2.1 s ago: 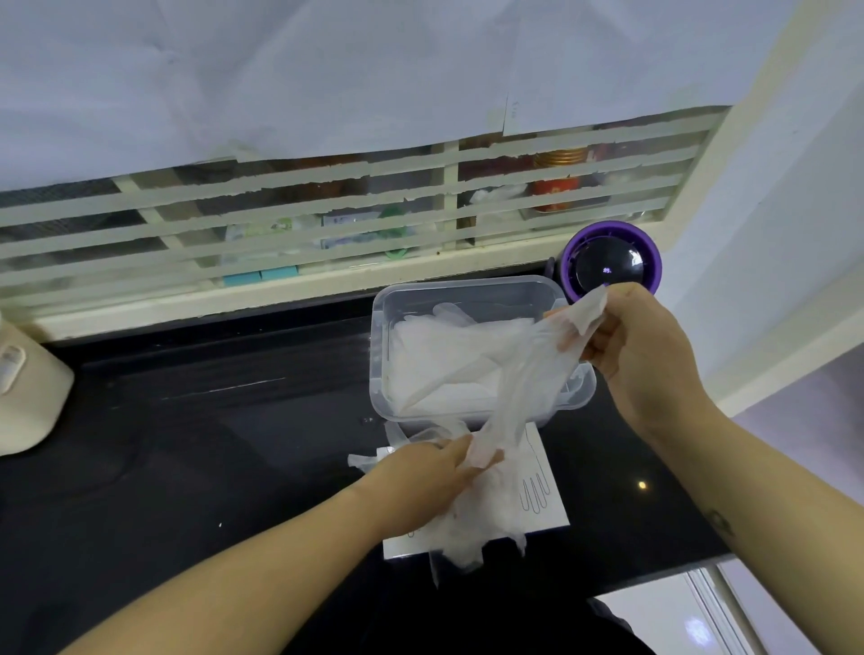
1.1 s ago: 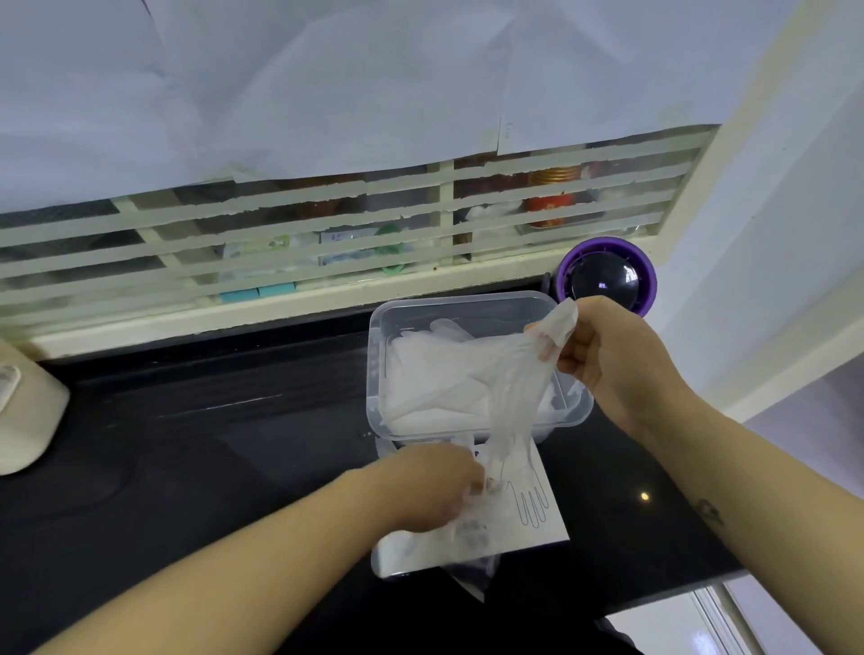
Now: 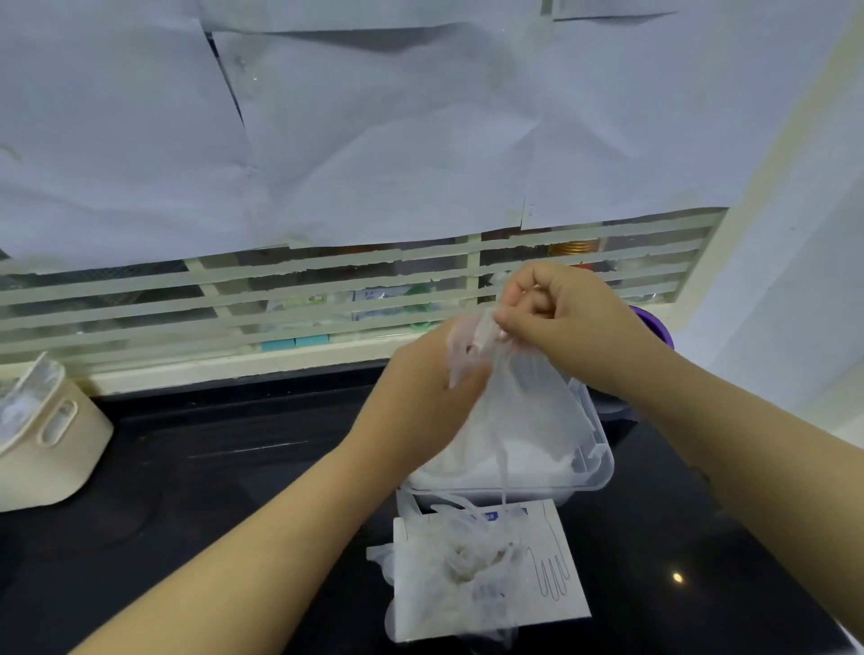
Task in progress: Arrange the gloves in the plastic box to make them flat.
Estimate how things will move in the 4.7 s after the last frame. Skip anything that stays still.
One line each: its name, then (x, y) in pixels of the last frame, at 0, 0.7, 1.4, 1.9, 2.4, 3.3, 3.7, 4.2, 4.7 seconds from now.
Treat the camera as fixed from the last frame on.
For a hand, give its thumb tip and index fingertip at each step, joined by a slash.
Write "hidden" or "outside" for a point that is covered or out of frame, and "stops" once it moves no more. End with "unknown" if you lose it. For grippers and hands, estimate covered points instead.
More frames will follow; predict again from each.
clear disposable glove: (506, 398) (493, 389) (484, 398) (493, 426) (488, 435) stops
clear disposable glove: hidden hidden hidden hidden hidden hidden hidden (514, 529) (506, 545)
left hand: (492, 354)/(498, 329) (413, 334)/(432, 336) (461, 382)/(479, 361) (477, 428)/(489, 423) (498, 444)/(484, 415) (487, 424)/(502, 420) (480, 557)/(491, 528) (464, 571)/(482, 524) (466, 555)/(475, 523)
right hand: (488, 306)/(497, 311) (538, 310)/(523, 328) (531, 352)/(527, 362) (498, 411)/(486, 388) (488, 461)/(493, 407) (492, 430)/(483, 416) (496, 528)/(486, 521) (533, 450)/(530, 459) (514, 480)/(521, 459)

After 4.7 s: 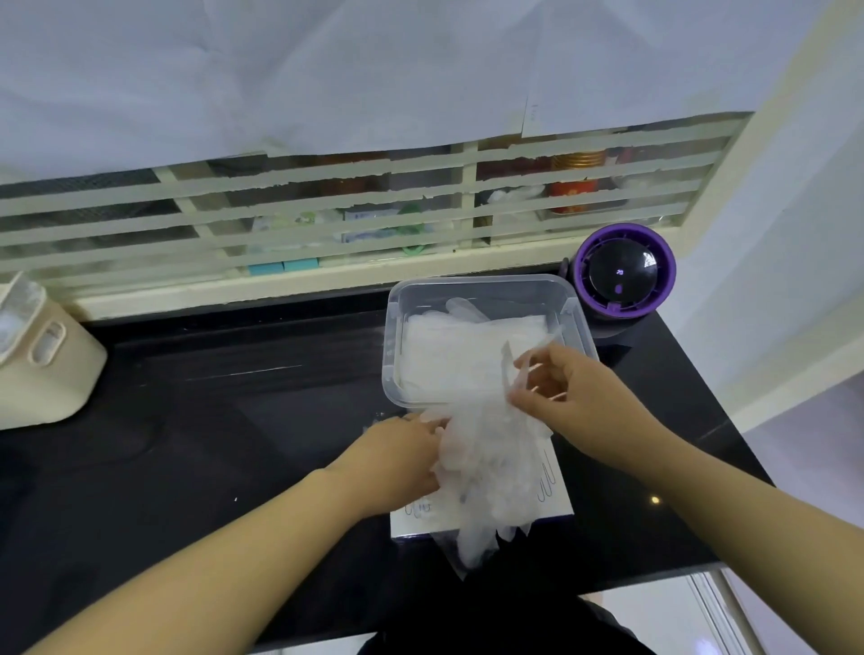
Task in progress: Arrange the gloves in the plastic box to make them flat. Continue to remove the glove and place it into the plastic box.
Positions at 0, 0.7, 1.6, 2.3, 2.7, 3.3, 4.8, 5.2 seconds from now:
clear disposable glove: (493, 452) (439, 373) (475, 324) (442, 223) (441, 308) (473, 284) (473, 359) (479, 366)
left hand: (455, 463)/(465, 437) (385, 341)/(393, 369) (416, 300)/(438, 309) (362, 209)/(498, 278) (345, 189)/(450, 222) (432, 320)/(441, 304) (469, 327)/(475, 328) (481, 399)/(466, 327)
right hand: (502, 391)/(510, 371) (471, 498)/(478, 497) (503, 292)/(497, 303) (477, 262)/(468, 267) (508, 316)/(500, 321) (531, 279)/(511, 285) (483, 395)/(479, 330) (486, 409)/(496, 332)

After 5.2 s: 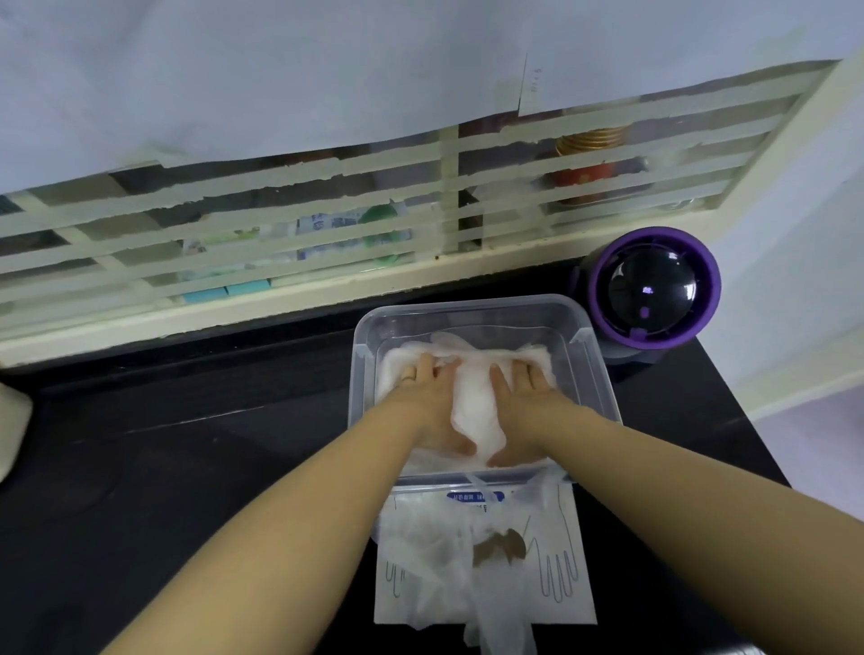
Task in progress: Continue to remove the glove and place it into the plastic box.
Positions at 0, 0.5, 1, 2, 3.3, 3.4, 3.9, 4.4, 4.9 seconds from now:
clear disposable glove: (473, 402) (470, 424) (470, 424) (470, 424) hidden hidden hidden hidden hidden
clear disposable glove: hidden hidden (482, 578) (485, 559) (404, 359) (410, 335) (450, 388) (449, 336) (485, 292)
left hand: (477, 448)/(456, 351) (469, 429)/(486, 387) (462, 592)/(488, 542) (447, 522)/(467, 496) (302, 314)/(365, 299) (301, 294)/(367, 280) (270, 274)/(301, 290) (265, 249)/(295, 257) (518, 468)/(468, 355)
right hand: (482, 457)/(492, 356) (496, 434)/(475, 422) (500, 579)/(495, 564) (529, 545)/(538, 553) (483, 443)/(497, 370) (490, 412)/(487, 366) (456, 289)/(485, 329) (505, 283)/(513, 343) (524, 246)/(460, 265)

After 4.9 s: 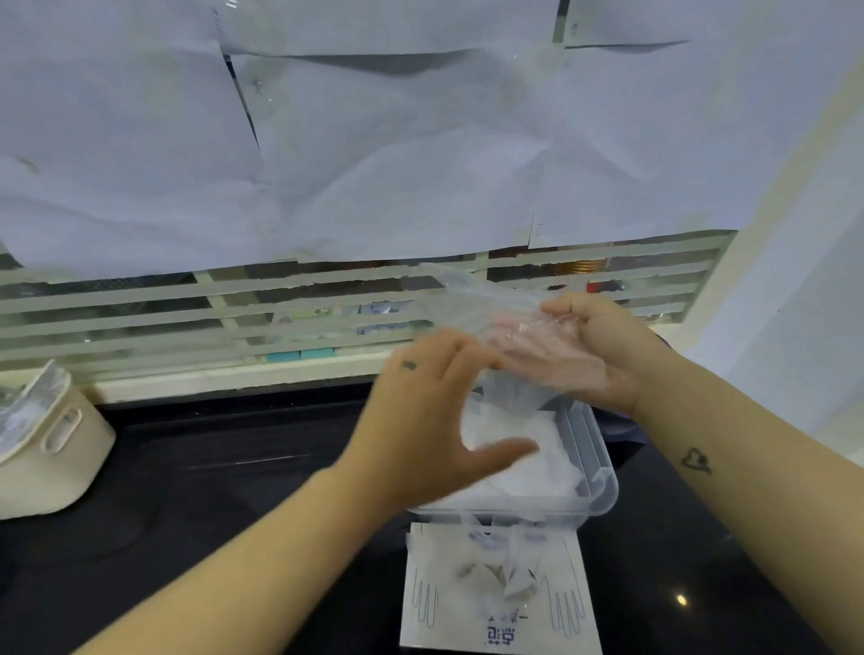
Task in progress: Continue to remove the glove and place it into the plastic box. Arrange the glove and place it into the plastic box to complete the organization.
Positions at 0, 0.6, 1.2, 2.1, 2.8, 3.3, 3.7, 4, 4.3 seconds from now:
clear disposable glove: (510, 338) (529, 334) (505, 318) (497, 430) (492, 449) (490, 461) (492, 451) stops
left hand: (531, 429)/(502, 362) (442, 430)/(450, 433) (411, 337)/(419, 341) (482, 456)/(482, 446) (484, 485)/(479, 439) (480, 506)/(477, 435) (491, 471)/(503, 429) (505, 598)/(493, 548) (472, 546)/(456, 557)
right hand: (533, 311)/(493, 325) (554, 292)/(517, 293) (551, 326)/(518, 330) (540, 401)/(539, 362) (502, 493)/(487, 431) (509, 505)/(502, 428) (500, 463)/(486, 439) (511, 567)/(483, 544) (521, 619)/(496, 574)

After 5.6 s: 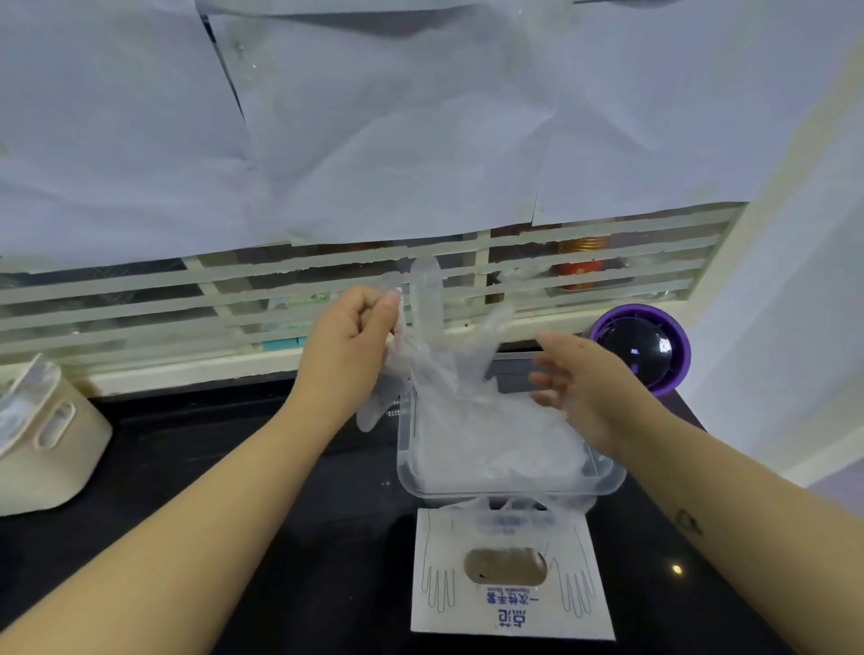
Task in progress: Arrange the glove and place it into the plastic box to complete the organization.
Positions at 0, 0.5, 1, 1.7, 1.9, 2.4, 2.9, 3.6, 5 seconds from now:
clear disposable glove: (452, 378) (461, 392) (482, 305) (468, 446) (464, 442) (474, 400) (483, 393) (508, 358) (519, 426)
left hand: (392, 292)/(397, 324) (404, 309)/(422, 327) (380, 297)/(468, 357) (420, 356)/(460, 357) (420, 353)/(459, 355) (406, 356)/(431, 344) (443, 375)/(455, 358) (474, 385)/(493, 386) (436, 377)/(470, 371)
right hand: (530, 344)/(529, 344) (486, 366)/(468, 371) (479, 355)/(480, 369) (500, 432)/(496, 402) (496, 406)/(474, 414) (543, 368)/(515, 376) (536, 344)/(519, 320) (514, 354)/(521, 253) (536, 380)/(474, 305)

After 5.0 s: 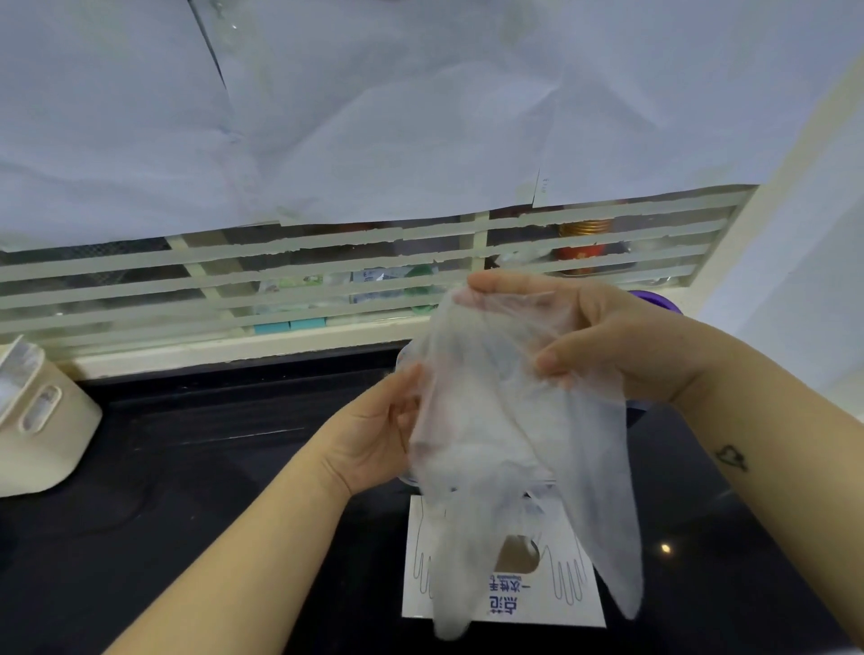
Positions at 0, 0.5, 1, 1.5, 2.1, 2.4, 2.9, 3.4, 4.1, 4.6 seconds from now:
clear disposable glove: (513, 419) (478, 417) (498, 414) (501, 418) (489, 428) (495, 425) (495, 425) hidden hidden hidden
clear disposable glove: (508, 505) (508, 505) (508, 505) (508, 505) (508, 505) (508, 505) (512, 508) (538, 451) (479, 360) (471, 390)
left hand: (428, 367)/(464, 359) (414, 360)/(417, 384) (472, 383)/(483, 354) (488, 426)/(495, 403) (482, 459)/(486, 405) (491, 412)/(499, 391) (458, 552)/(486, 506) (523, 443)/(491, 451) (463, 355)/(474, 376) (449, 348)/(453, 379)
right hand: (532, 371)/(469, 291) (531, 396)/(494, 314) (532, 423)/(526, 344) (515, 393)/(505, 354) (499, 467)/(506, 398) (500, 424)/(497, 403) (517, 586)/(493, 544) (528, 427)/(523, 405) (543, 333)/(528, 347) (543, 337)/(534, 345)

